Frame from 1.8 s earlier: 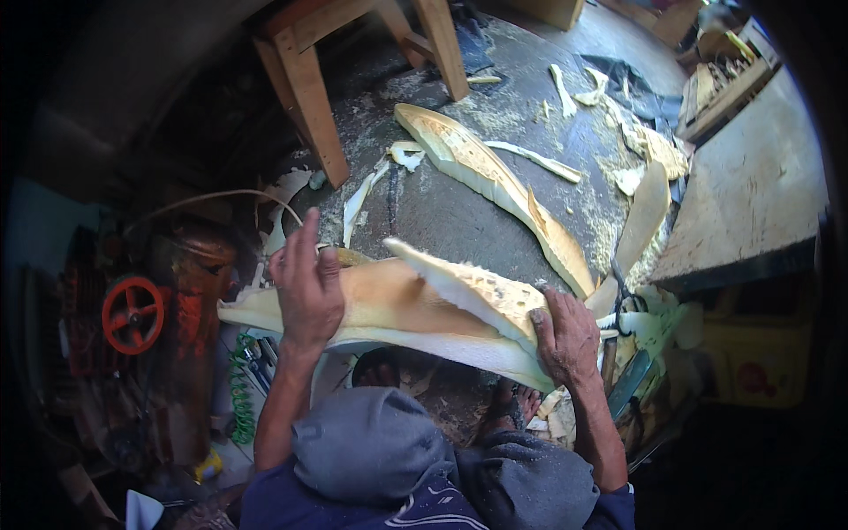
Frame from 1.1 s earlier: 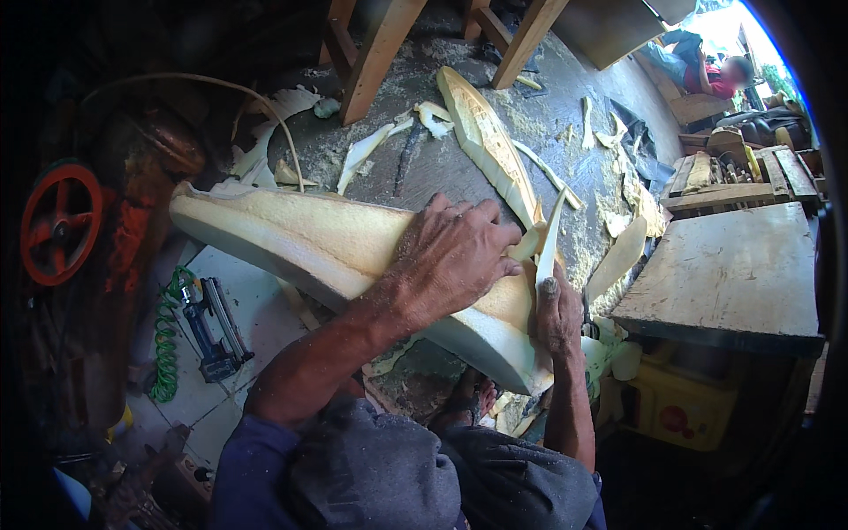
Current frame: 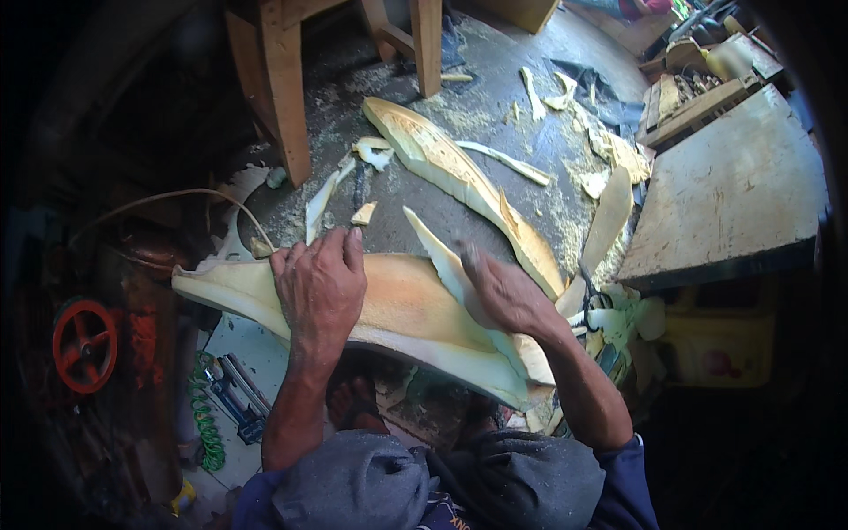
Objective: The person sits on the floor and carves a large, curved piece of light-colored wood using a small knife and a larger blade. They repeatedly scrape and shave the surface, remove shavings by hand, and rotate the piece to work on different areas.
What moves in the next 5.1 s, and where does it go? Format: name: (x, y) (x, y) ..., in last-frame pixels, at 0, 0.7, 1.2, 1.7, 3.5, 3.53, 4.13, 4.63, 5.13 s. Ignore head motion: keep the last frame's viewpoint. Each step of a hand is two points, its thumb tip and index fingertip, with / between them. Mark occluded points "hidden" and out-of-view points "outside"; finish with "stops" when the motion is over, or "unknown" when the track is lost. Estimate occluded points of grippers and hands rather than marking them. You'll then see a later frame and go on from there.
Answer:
large foam seat cushion: (384, 311) (417, 311) (433, 309) (431, 309) (460, 360) (460, 361) (485, 364) (525, 241) (525, 230)
left hand: (354, 236)/(344, 247) (332, 225)/(322, 236) (300, 224)/(291, 237) (291, 227)/(284, 238) (387, 317)/(374, 306) (394, 317)/(384, 297) (512, 309)/(470, 323) (630, 277)/(599, 257) (495, 135)/(458, 109)
right hand: (447, 256)/(457, 244) (508, 287)/(531, 240) (546, 298)/(566, 258) (555, 270)/(561, 249) (509, 286)/(508, 279) (498, 290)/(499, 287) (585, 310)/(573, 312) (618, 362)/(601, 353) (580, 330)/(576, 318)

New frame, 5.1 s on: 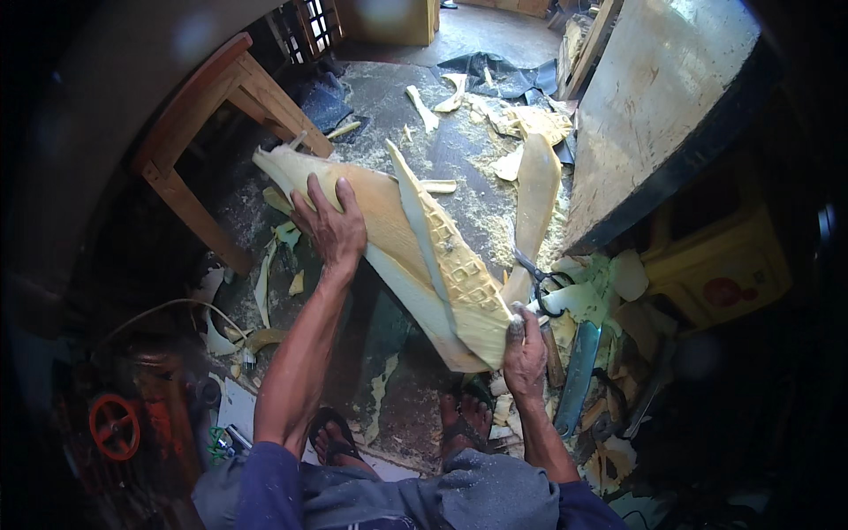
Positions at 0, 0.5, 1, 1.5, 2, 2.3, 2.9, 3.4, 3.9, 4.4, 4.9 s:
long knife with wooden handle: (547, 338) (546, 332) (540, 367) (604, 406) (465, 302) (468, 293) (481, 301) (490, 310) (479, 285) (477, 284) (492, 310)
left hand: (342, 182)/(310, 173) (347, 163)/(322, 152) (341, 167)/(318, 154) (339, 164)/(311, 159) (341, 170)/(311, 169) (340, 170)/(311, 173) (342, 168)/(312, 167) stops
right hand: (511, 326)/(517, 312) (545, 360)/(567, 348) (553, 423)/(546, 421) (577, 491)/(598, 471) (507, 410)/(514, 382) (511, 404)/(521, 371) (520, 410)/(528, 379) (526, 414)/(541, 378) (525, 404)/(532, 367) (524, 402)/(532, 364) (532, 402)/(541, 365)

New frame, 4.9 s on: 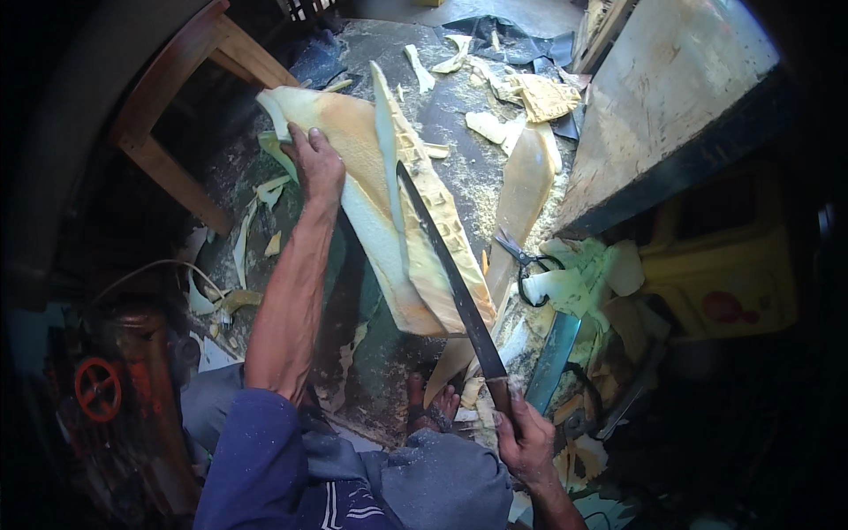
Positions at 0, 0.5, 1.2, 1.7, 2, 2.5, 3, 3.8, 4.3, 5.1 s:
large foam seat cushion: (382, 205) (385, 204) (388, 204) (390, 201) (391, 199) (394, 196) (398, 195) (399, 188) (385, 198) (374, 202)
long knife with wooden handle: (458, 291) (459, 286) (455, 285) (462, 296) (465, 293) (473, 306) (583, 398) (591, 390) (597, 384) (597, 384)
white foam slice: hidden hidden hidden hidden hidden hidden hidden (410, 394) (446, 390) (507, 378)
right hand: (492, 396)/(506, 359) (493, 401)/(505, 361) (490, 400)/(501, 361) (496, 404)/(506, 365) (502, 408)/(511, 372) (508, 410)/(518, 373) (590, 475)/(600, 457) (460, 394)/(448, 380) (495, 301)/(529, 258) (532, 365)/(551, 351)

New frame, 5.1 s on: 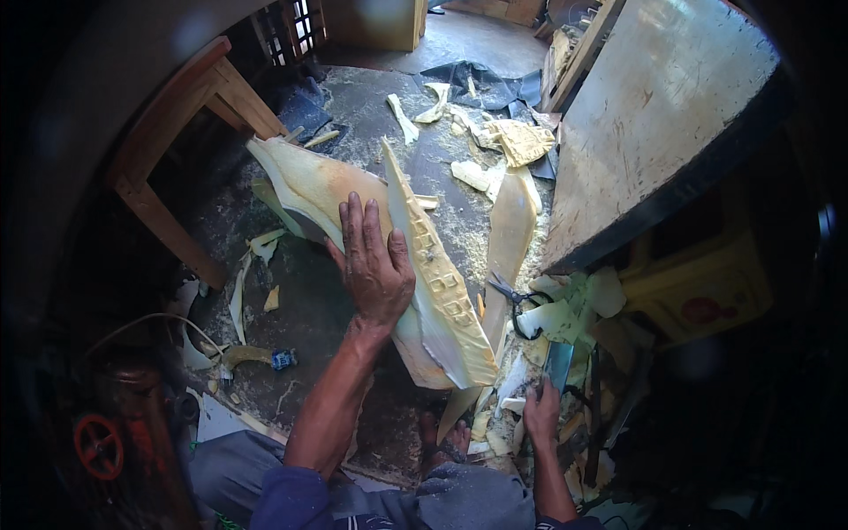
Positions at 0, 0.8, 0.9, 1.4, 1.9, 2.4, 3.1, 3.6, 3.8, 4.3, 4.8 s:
large foam seat cushion: (384, 258) (384, 253) (387, 251) (404, 218) (409, 237) (369, 289) (311, 302) (320, 307) (310, 305) (322, 291) (323, 290)
long knife with wooden handle: (595, 404) (595, 404) (595, 404) (595, 404) (595, 404) (595, 404) (595, 404) (593, 405) (606, 407) (418, 338) (418, 322)
long flat tan foam strip: (509, 245) (509, 245) (509, 245) (509, 245) (517, 343) (498, 320) stops
left hand: (394, 231)/(372, 201) (397, 234)/(384, 197) (397, 231)/(385, 195) (452, 169)/(438, 146) (408, 191)/(403, 168) (314, 291)/(292, 253) (359, 321)/(350, 292) (339, 299)/(332, 273) (327, 295)/(311, 270) (342, 265)/(320, 242) (338, 269)/(319, 241)
right hand: (533, 393)/(548, 377) (585, 421)/(602, 417) (565, 448)/(587, 441) (575, 441)/(587, 430) (521, 410)/(547, 377) (412, 397)/(426, 346) (535, 401)/(542, 390) (581, 463)/(584, 458) (567, 468)/(579, 461) (434, 417)/(440, 391) (437, 406)/(440, 379)

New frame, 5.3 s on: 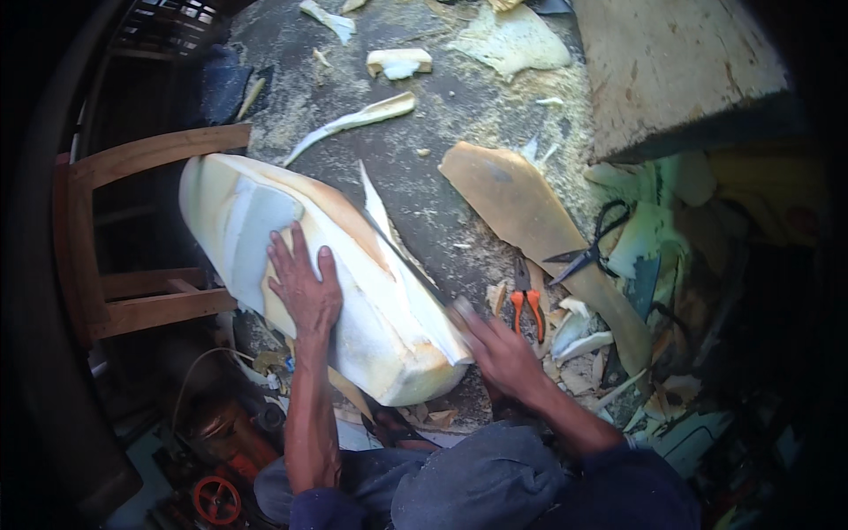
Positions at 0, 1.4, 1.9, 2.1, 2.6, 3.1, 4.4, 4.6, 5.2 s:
large foam seat cushion: (322, 278) (327, 283) (331, 306) (358, 321) (410, 308) (445, 325) (349, 361) (326, 334) (305, 325)
long knife with wooden handle: (413, 272) (627, 318) (567, 273) stops
flat metal rasp plate: (641, 291) (641, 291) (641, 291) (641, 291) (641, 291) (641, 291) (672, 275) (736, 309) (472, 400)
left hand: (325, 249)/(293, 223) (424, 232)/(406, 235) (420, 225)/(382, 240) (435, 195)/(400, 222) (497, 221)/(434, 255) (415, 262)/(384, 275) (271, 256)/(267, 276) (250, 196)/(239, 209) (248, 174)/(240, 182)
right hand: (478, 349)/(471, 314) (606, 334)/(631, 313) (451, 322)/(448, 333) (513, 326)/(503, 332) (577, 247)/(574, 223) (562, 268)/(565, 273) (673, 294)/(682, 283) (727, 320)/(741, 307) (514, 468)/(514, 391)

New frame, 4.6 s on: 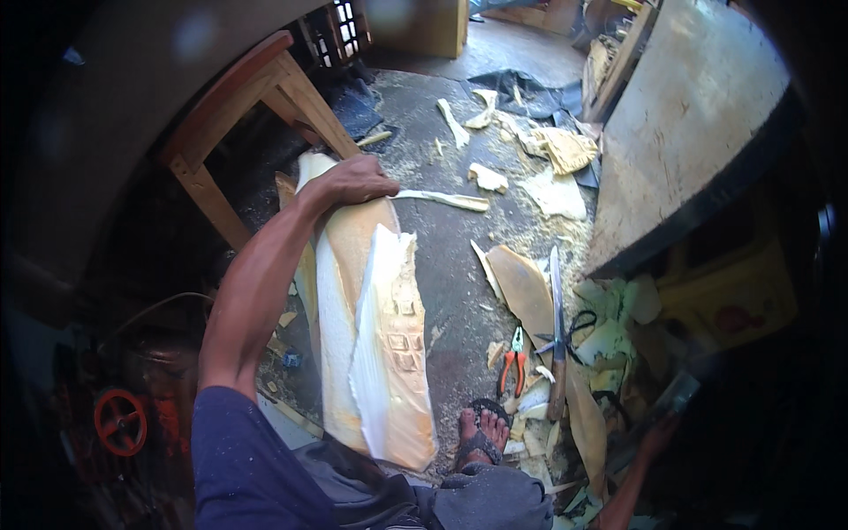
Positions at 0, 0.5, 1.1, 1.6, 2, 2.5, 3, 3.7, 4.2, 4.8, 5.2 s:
large foam seat cushion: (371, 318) (356, 305) (352, 306) (351, 297) (348, 314) (348, 308) (349, 307) (355, 295) (332, 304) (372, 281) (357, 309)
flat metal rasp plate: (673, 401) (476, 391) (449, 322) (342, 372) (403, 275) (370, 265) (348, 269) (363, 374) (454, 281) (334, 387) (387, 345)
left hand: (392, 191)/(370, 195) (397, 179)/(375, 181) (395, 186)/(367, 187) (393, 192)/(371, 196) (382, 189)/(362, 194) (384, 175)/(361, 191) (359, 131)/(373, 140) (394, 168)/(372, 192) (375, 166)/(373, 166) (393, 178)/(395, 176) (366, 162)/(353, 171)
right hand: (665, 413)/(678, 405) (507, 457)/(502, 411) (457, 363)/(446, 342) (423, 358)/(396, 352) (437, 304)/(416, 288) (423, 280)/(398, 268) (422, 260)/(391, 257) (457, 354)/(442, 343) (465, 416)/(436, 382) (478, 366)/(422, 348) (483, 378)/(465, 358)

